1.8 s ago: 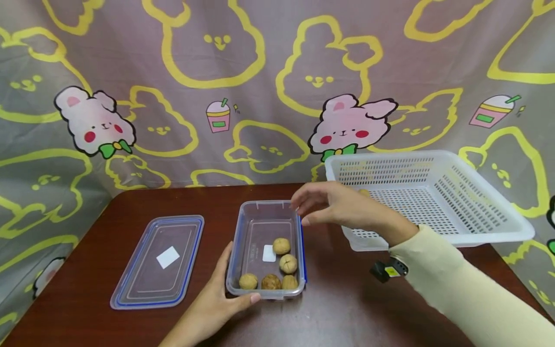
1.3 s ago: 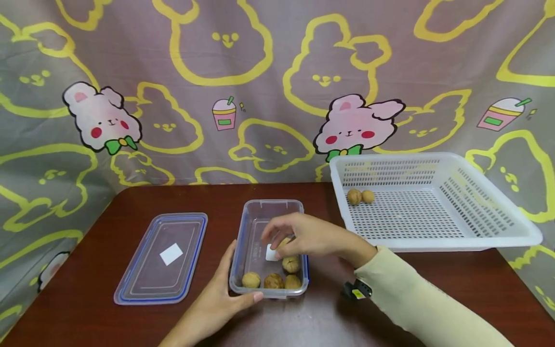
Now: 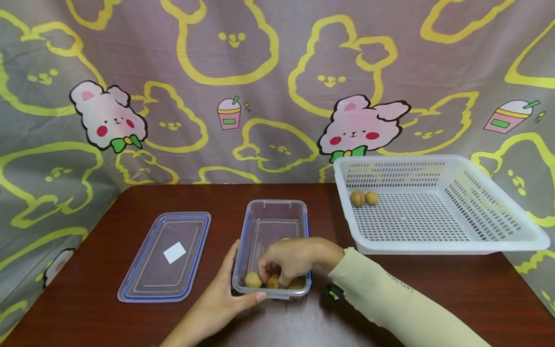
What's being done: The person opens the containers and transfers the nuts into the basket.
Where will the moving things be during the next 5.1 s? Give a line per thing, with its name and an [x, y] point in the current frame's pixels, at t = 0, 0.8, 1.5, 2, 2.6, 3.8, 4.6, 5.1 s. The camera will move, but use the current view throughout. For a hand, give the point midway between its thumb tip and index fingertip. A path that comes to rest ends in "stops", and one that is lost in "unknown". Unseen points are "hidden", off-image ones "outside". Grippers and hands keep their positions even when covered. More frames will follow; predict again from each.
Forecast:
dark brown walnut: [274, 282] [279, 256] [358, 188] [361, 197] [361, 213] stops
right hand: [275, 288] [276, 257] [357, 187] [361, 196] [359, 212] [341, 196] [269, 249] [257, 263]

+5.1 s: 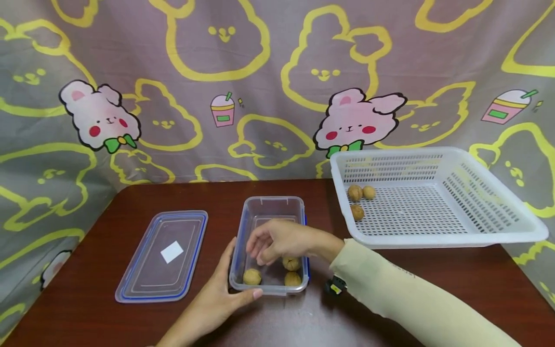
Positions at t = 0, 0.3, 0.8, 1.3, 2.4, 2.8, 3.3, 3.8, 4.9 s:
light brown walnut: [252, 278] [252, 278] [249, 280] [247, 277] [362, 159] [377, 177] [376, 198] [373, 207] [378, 211]
right hand: [253, 261] [252, 269] [250, 280] [249, 284] [362, 158] [377, 177] [376, 198] [372, 206] [370, 183]

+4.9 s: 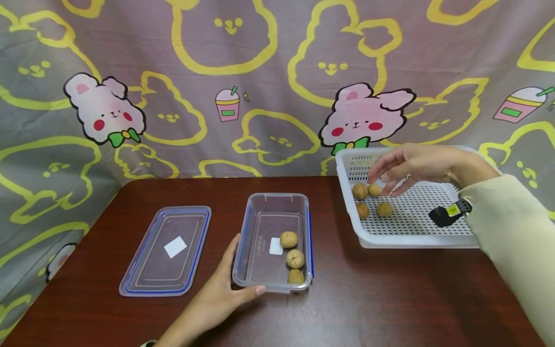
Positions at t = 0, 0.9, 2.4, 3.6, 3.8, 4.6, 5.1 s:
light brown walnut: [289, 239] [289, 239] [270, 254] [312, 191] [347, 166] [390, 154] [392, 172]
right hand: [376, 181] [290, 216] [269, 257] [310, 187] [345, 158] [392, 149] [389, 167]

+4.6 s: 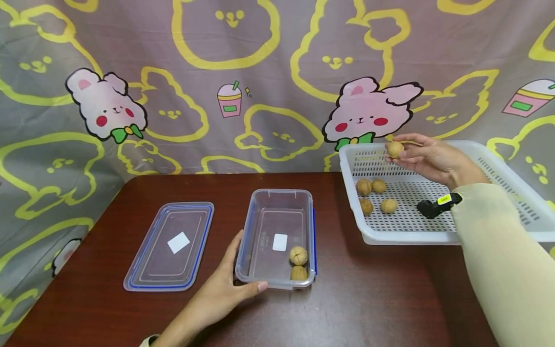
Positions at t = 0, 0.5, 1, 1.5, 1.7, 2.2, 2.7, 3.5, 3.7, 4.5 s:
light brown walnut: [395, 149] [397, 168] [393, 182] stops
pale cracked walnut: [298, 255] [298, 255] [298, 255] [298, 255] [298, 255] [298, 255] [298, 255] [298, 255] [300, 255] [282, 251]
right hand: [397, 145] [393, 163] [390, 180] [404, 175] [398, 163] [334, 180] [279, 232] [287, 257] [289, 261] [277, 255]

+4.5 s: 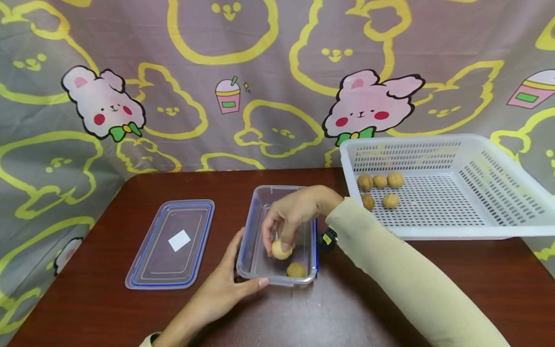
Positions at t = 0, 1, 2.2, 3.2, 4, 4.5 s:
pale cracked walnut: [282, 249] [366, 178] [388, 216] [383, 224] stops
right hand: [277, 253] [365, 175] [384, 215] [377, 191] [298, 238] [286, 257]

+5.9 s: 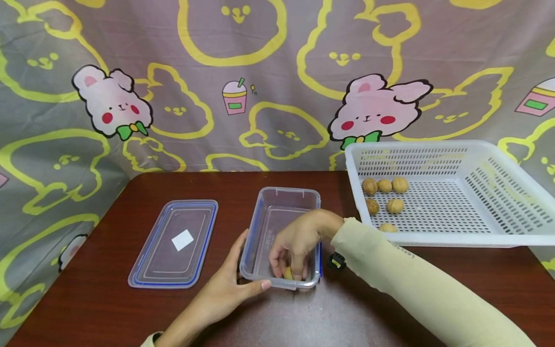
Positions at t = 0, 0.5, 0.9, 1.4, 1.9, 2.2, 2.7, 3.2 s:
golden brown walnut: [290, 274] [286, 259] [304, 234] [380, 175] [406, 178] [416, 193] [413, 201] [407, 199]
right hand: [291, 281] [284, 266] [300, 240] [382, 174] [406, 177] [415, 191] [411, 199] [411, 193]

